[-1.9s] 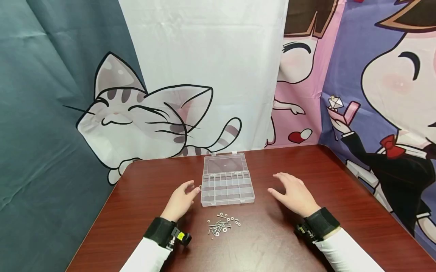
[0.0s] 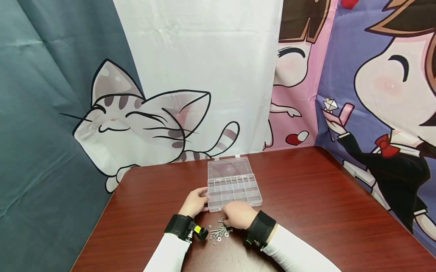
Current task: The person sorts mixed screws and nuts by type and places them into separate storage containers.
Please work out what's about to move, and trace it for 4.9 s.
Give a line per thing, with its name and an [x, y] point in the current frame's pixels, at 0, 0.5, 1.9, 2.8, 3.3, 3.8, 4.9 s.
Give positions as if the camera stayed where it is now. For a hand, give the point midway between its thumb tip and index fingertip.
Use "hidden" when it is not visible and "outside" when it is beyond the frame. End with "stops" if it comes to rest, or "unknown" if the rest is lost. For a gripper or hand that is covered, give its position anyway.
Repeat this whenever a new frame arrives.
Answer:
long silver screw: [223, 222] [222, 207] [217, 191] hidden hidden hidden hidden
long silver screw: hidden hidden hidden hidden hidden [224, 222] [217, 192]
right hand: [222, 221] [221, 208] [213, 192] [220, 220] [222, 227] [223, 222] [212, 191]

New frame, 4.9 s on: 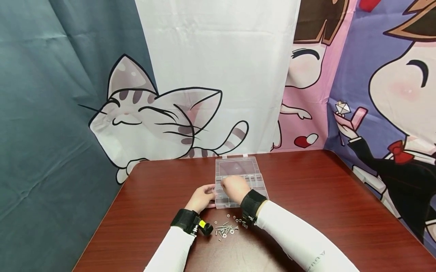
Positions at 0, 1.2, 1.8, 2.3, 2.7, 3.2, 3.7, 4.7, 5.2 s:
long silver screw: hidden hidden hidden hidden hidden [229, 226] [226, 211] [223, 190] [222, 191]
right hand: [219, 188] [218, 192] [225, 225] [225, 231] [226, 228] [228, 227] [224, 211] [216, 190] [216, 190]

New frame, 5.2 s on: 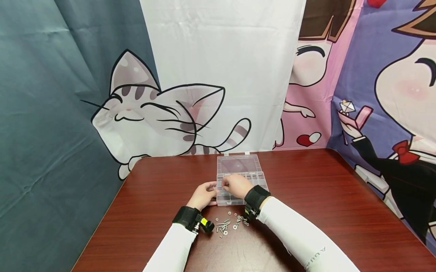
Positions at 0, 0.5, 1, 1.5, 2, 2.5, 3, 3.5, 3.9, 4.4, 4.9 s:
long silver screw: hidden hidden hidden hidden hidden hidden [225, 221] [227, 207] [228, 189] stops
right hand: [218, 188] [219, 190] [217, 211] [222, 223] [223, 225] [224, 222] [224, 222] [225, 208] [223, 189] [218, 185] [218, 186]

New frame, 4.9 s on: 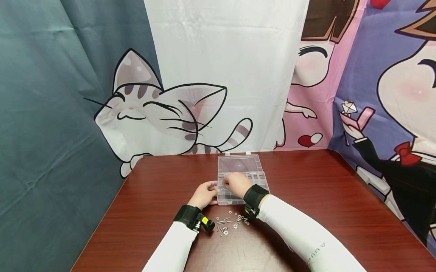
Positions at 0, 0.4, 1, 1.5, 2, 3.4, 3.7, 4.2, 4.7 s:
long silver screw: [221, 221] [221, 221] [221, 221] [221, 221] [222, 220] [222, 210] [227, 197] [227, 188] [226, 187]
right hand: [219, 185] [220, 186] [219, 190] [214, 207] [218, 221] [218, 211] [220, 198] [220, 188] [219, 186]

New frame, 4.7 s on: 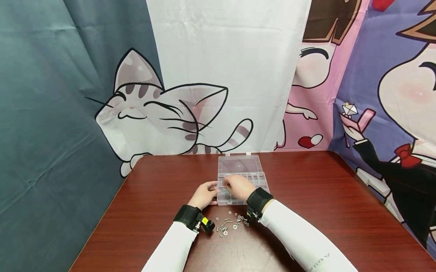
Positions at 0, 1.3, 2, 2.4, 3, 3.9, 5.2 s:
silver screw: [229, 221] [229, 221] [229, 221] [229, 221] [229, 221] hidden [225, 196]
right hand: [219, 186] [220, 187] [221, 192] [222, 215] [226, 222] unknown

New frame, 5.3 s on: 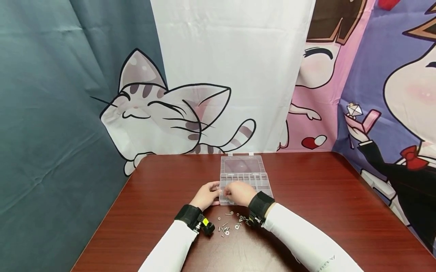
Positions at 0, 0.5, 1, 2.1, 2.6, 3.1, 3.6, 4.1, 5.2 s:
silver screw: [228, 215] [228, 215] [228, 215] [226, 214] [226, 208] [227, 196] [227, 196] [227, 196] hidden
right hand: [221, 197] [219, 197] [218, 203] [223, 215] [222, 210] [221, 196] [223, 197] [222, 198] [217, 217]

